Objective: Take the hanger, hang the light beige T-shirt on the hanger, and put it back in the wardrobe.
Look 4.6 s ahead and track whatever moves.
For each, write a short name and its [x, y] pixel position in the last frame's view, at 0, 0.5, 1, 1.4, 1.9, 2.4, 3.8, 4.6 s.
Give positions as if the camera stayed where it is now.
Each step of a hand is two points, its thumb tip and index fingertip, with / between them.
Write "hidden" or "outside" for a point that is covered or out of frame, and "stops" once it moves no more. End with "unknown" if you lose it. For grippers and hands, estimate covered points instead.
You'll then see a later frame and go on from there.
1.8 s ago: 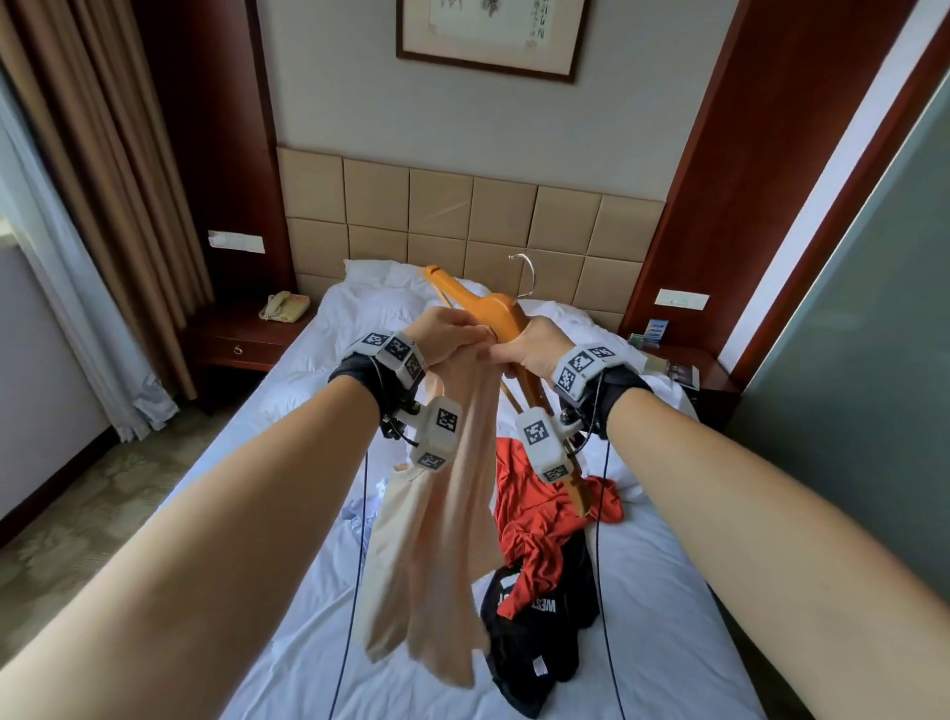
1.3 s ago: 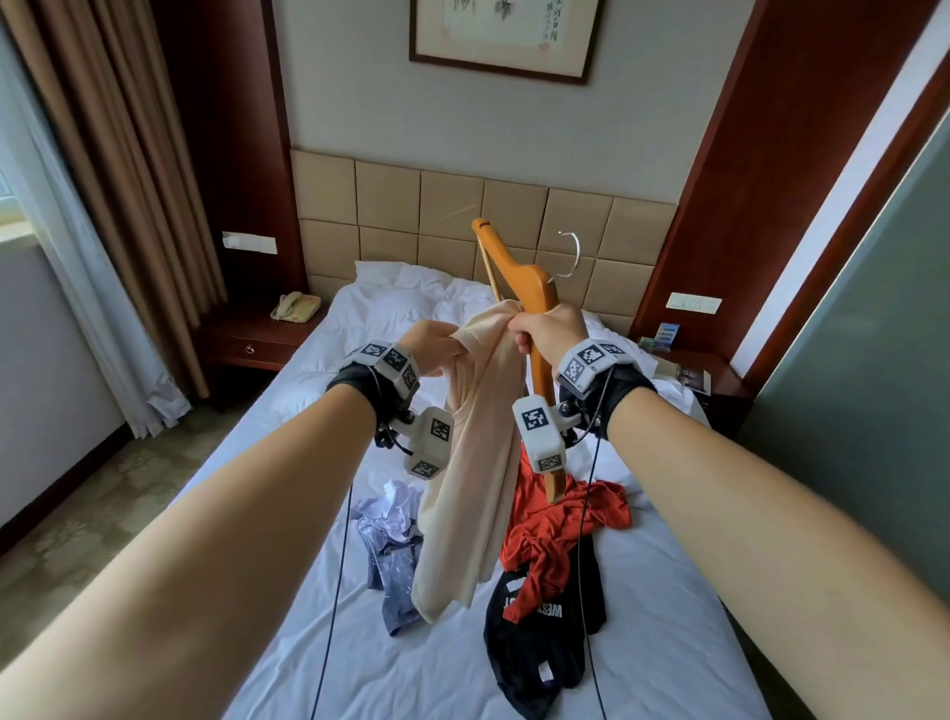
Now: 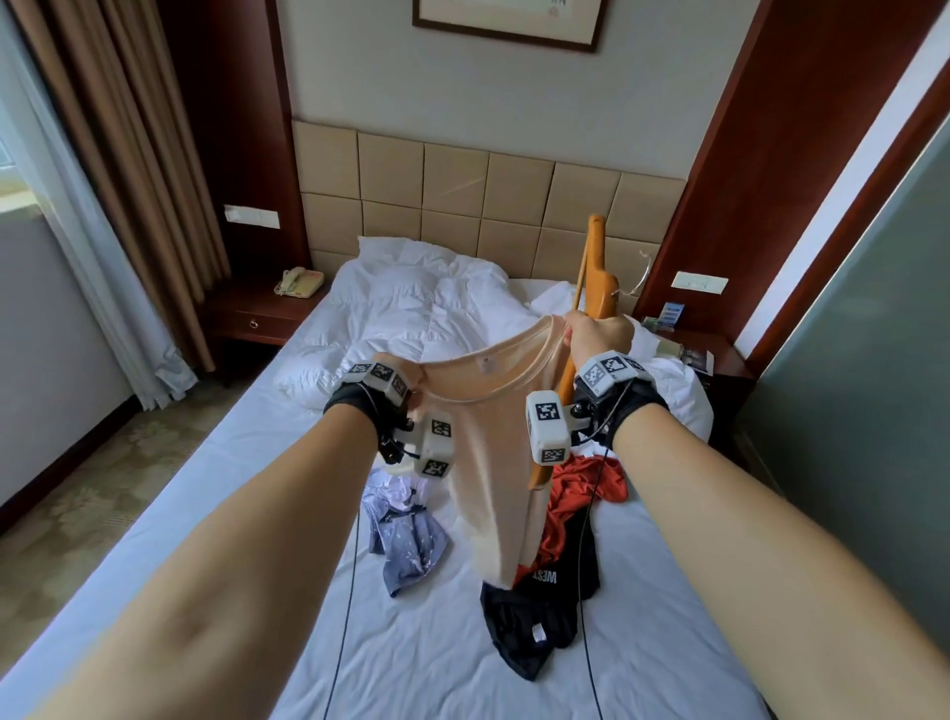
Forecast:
light beige T-shirt: [493, 445] [497, 487] [568, 529] [552, 578] [572, 604] [587, 619] [647, 561] [679, 499]
wooden hanger with metal hook: [600, 297] [641, 374] [679, 474] [722, 497] [733, 511] [755, 516] [686, 477] [691, 348]
left hand: [424, 381]/[414, 378] [452, 382]/[453, 390] [509, 434]/[502, 431] [546, 464]/[531, 467] [543, 468]/[539, 460] [561, 471]/[566, 473] [687, 450]/[698, 451] [776, 359]/[687, 373]
right hand: [566, 317]/[568, 325] [606, 392]/[614, 392] [652, 483]/[654, 482] [730, 481]/[710, 499] [745, 489]/[727, 506] [772, 480]/[745, 520] [675, 497]/[665, 464] [679, 384]/[705, 355]

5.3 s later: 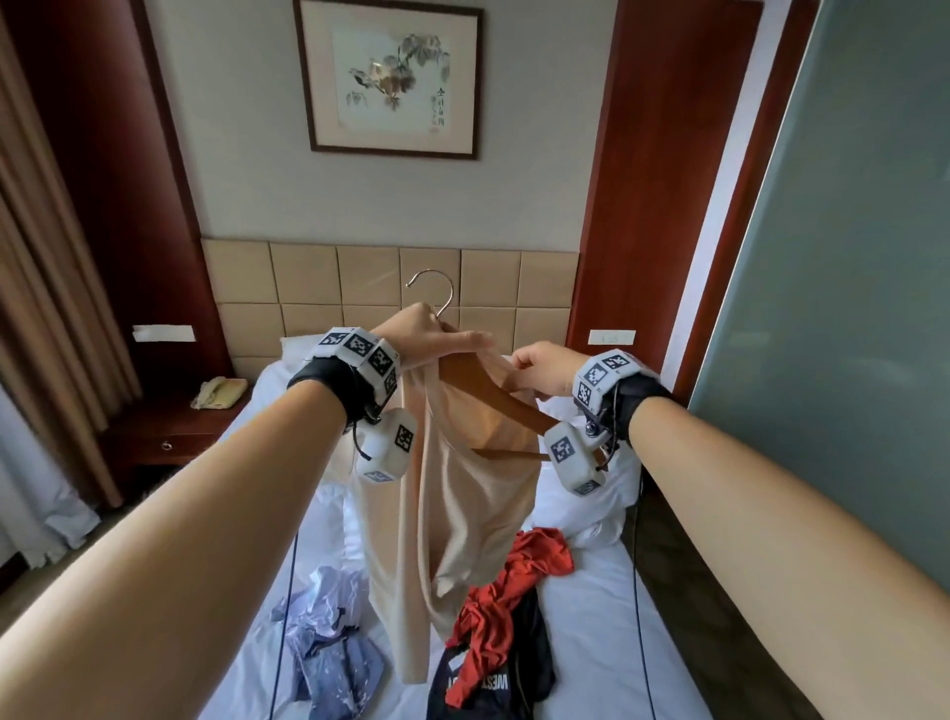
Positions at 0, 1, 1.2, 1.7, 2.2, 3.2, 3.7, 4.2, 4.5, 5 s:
light beige T-shirt: [442, 497] [395, 485] [391, 497] [392, 519] [392, 533] [486, 602] [542, 616] [551, 633] [516, 660] [412, 666]
wooden hanger with metal hook: [453, 356] [379, 321] [369, 322] [363, 331] [376, 362] [483, 408] [567, 416] [587, 445] [571, 477] [525, 476]
left hand: [493, 339]/[451, 361] [396, 294]/[375, 316] [385, 296]/[362, 318] [374, 315]/[351, 329] [396, 336]/[371, 357] [492, 378]/[442, 413] [482, 425]/[478, 470] [426, 496]/[422, 498] [405, 524]/[402, 528] [297, 522]/[296, 550]
right hand: [505, 385]/[513, 386] [552, 370]/[545, 382] [539, 383]/[545, 392] [566, 383]/[567, 383] [513, 378]/[513, 368] [507, 438]/[506, 393] [589, 453]/[599, 441] [615, 477]/[624, 481] [589, 508]/[608, 508] [540, 511]/[565, 504]

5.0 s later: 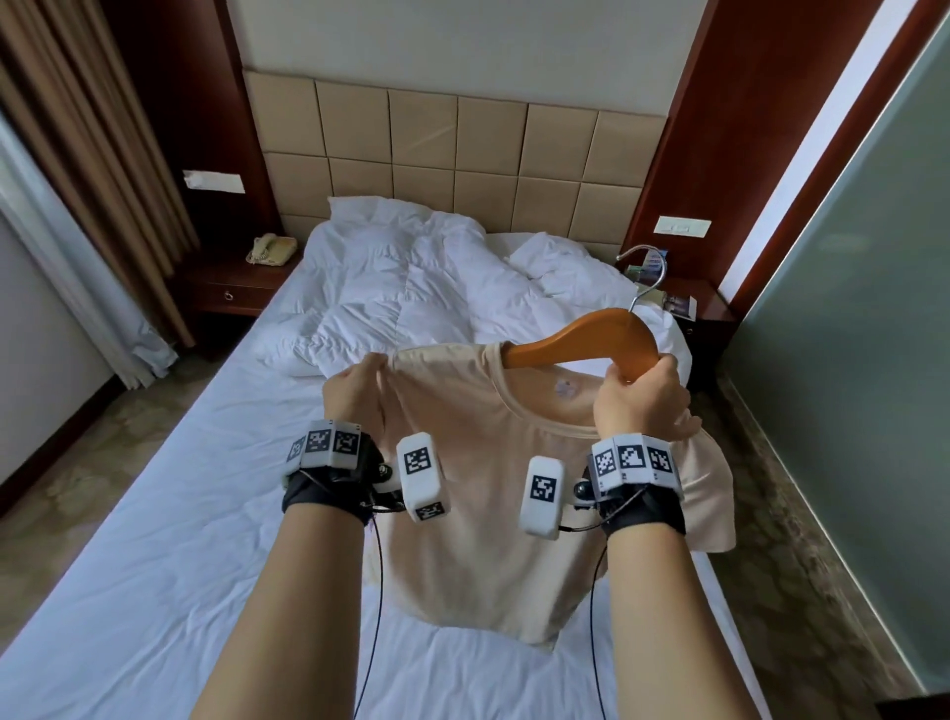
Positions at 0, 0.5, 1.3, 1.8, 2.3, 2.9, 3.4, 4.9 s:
light beige T-shirt: [487, 482] [446, 454] [448, 484] [454, 498] [461, 461] [471, 465] [468, 468] [453, 481]
wooden hanger with metal hook: [612, 333] [548, 324] [480, 344] [450, 359] [422, 325] [417, 317] [430, 326] [454, 349]
left hand: [381, 352]/[382, 375] [328, 356]/[332, 373] [376, 336]/[384, 334] [459, 349]/[439, 369] [429, 313]/[409, 344] [420, 304]/[411, 325] [435, 316]/[421, 333] [454, 342]/[445, 353]
right hand: [623, 367]/[649, 364] [556, 353]/[584, 356] [483, 366]/[516, 379] [478, 384]/[489, 381] [587, 380]/[575, 399] [625, 406]/[610, 405] [593, 379]/[576, 401] [464, 406]/[460, 411]

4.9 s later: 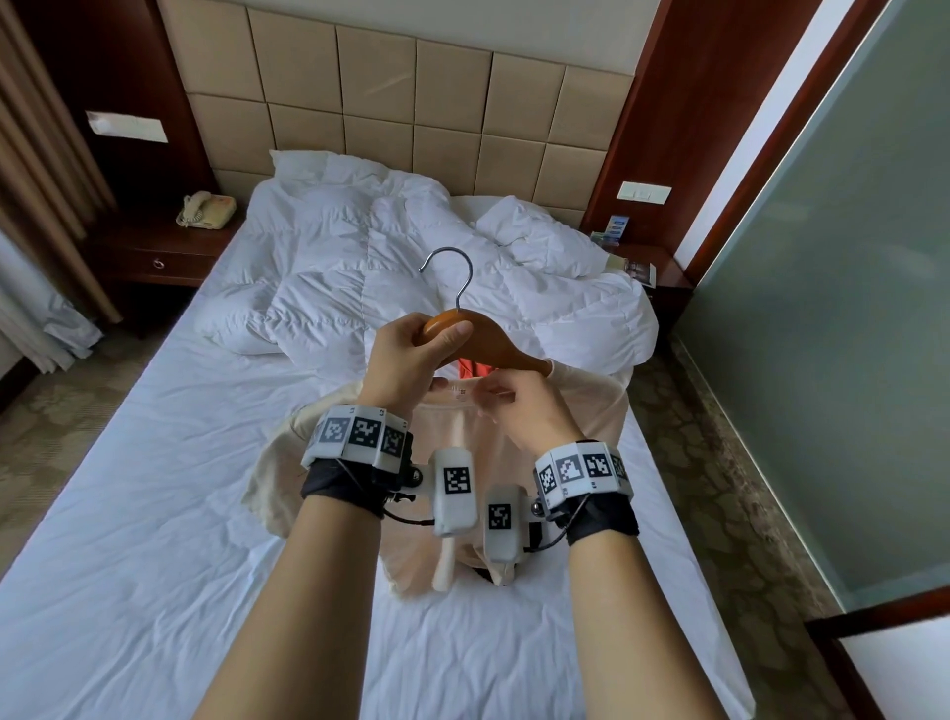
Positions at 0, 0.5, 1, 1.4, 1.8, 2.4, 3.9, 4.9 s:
light beige T-shirt: [468, 475] [477, 463] [501, 475] [526, 470] [590, 459] [850, 564] outside outside
wooden hanger with metal hook: [463, 331] [464, 316] [493, 317] [551, 320] [654, 302] outside hidden hidden
left hand: [466, 324]/[451, 336] [470, 305]/[455, 322] [498, 306]/[481, 323] [557, 310]/[539, 321] [628, 330]/[592, 309] [939, 388]/[893, 375] outside unknown
right hand: [474, 392]/[469, 398] [560, 338]/[542, 372] [523, 361]/[546, 355] [563, 365]/[580, 369] [656, 359]/[677, 368] outside unknown

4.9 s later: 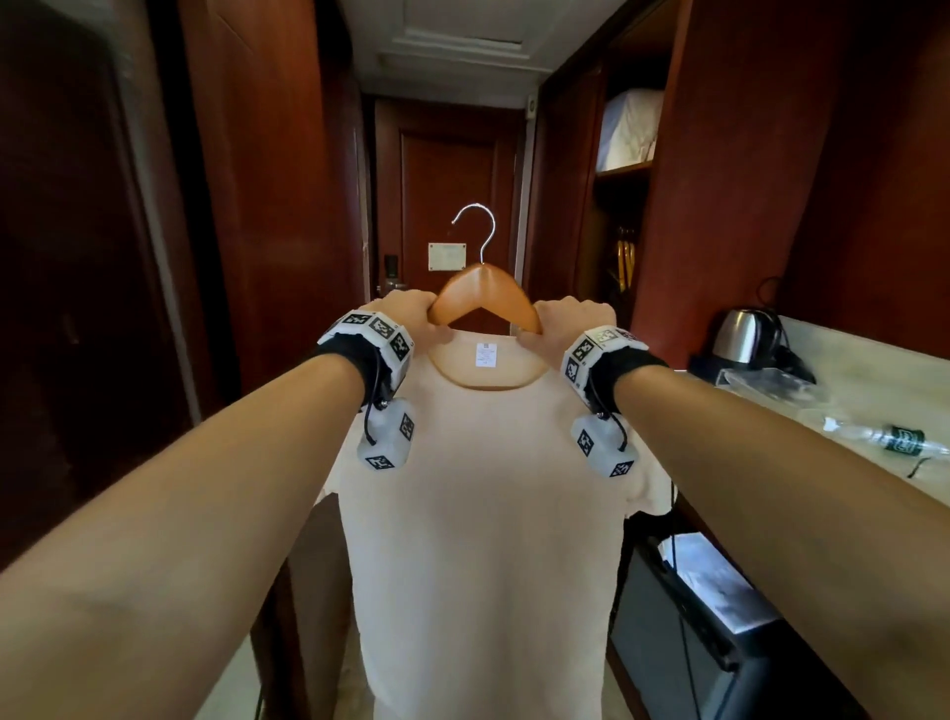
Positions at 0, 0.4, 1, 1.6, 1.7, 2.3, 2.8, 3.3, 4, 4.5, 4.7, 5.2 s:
light beige T-shirt: [487, 527] [484, 416] [529, 352] [535, 319] [537, 313] [588, 310] [625, 317] [642, 327] [641, 323] [629, 310] [626, 306] [619, 301]
wooden hanger with metal hook: [482, 286] [496, 259] [530, 240] [549, 238] [555, 236] [607, 244] [640, 259] [660, 271] [661, 263] [650, 251] [648, 247] [643, 238]
left hand: [449, 329]/[441, 327] [473, 287]/[467, 283] [515, 260]/[511, 258] [535, 254]/[533, 252] [540, 252]/[537, 250] [594, 259]/[588, 261] [622, 260]/[622, 261] [641, 276]/[646, 276] [640, 275]/[634, 275] [634, 256]/[629, 258] [634, 245]/[634, 245] [631, 235]/[629, 227]
right hand: [518, 323]/[537, 333] [518, 287]/[530, 293] [547, 261]/[551, 263] [555, 256]/[560, 253] [559, 253]/[564, 251] [612, 257]/[615, 255] [645, 270]/[648, 268] [662, 280]/[668, 277] [662, 274]/[669, 271] [646, 261]/[658, 261] [647, 257]/[657, 253] [639, 247]/[651, 242]

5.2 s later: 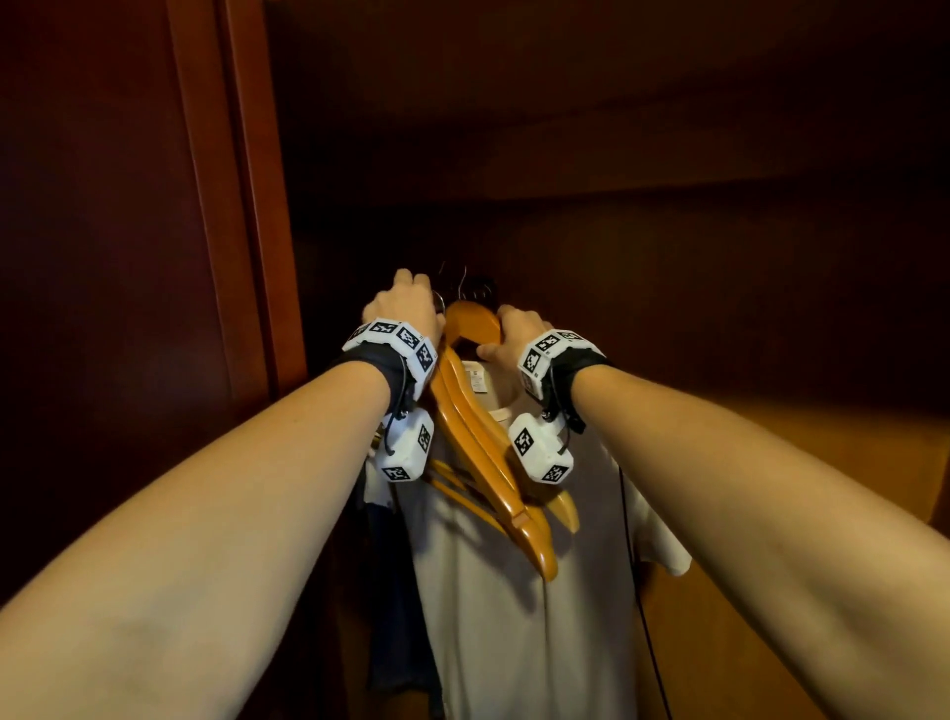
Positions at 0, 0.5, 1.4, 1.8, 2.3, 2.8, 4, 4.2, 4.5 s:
light beige T-shirt: [520, 579] [505, 570] [475, 581] stops
wooden hanger with metal hook: [472, 319] [467, 335] [471, 355] stops
second wooden hanger with metal hook: [457, 364] [456, 366] [463, 348] [462, 343] [465, 347] [479, 323] [780, 463] [926, 623] hidden
left hand: [441, 315]/[418, 287] [444, 308]/[414, 285] [447, 327]/[416, 286] [440, 335]/[414, 285] [437, 334]/[416, 285] [443, 334]/[411, 274] [760, 522]/[743, 488] [880, 660]/[857, 650] outside
right hand: [475, 351]/[495, 326] [469, 367]/[480, 338] [483, 350]/[485, 343] [452, 348]/[474, 364] [458, 404]/[477, 382] [484, 346]/[502, 340] [791, 523]/[850, 528] [931, 705]/outside unknown

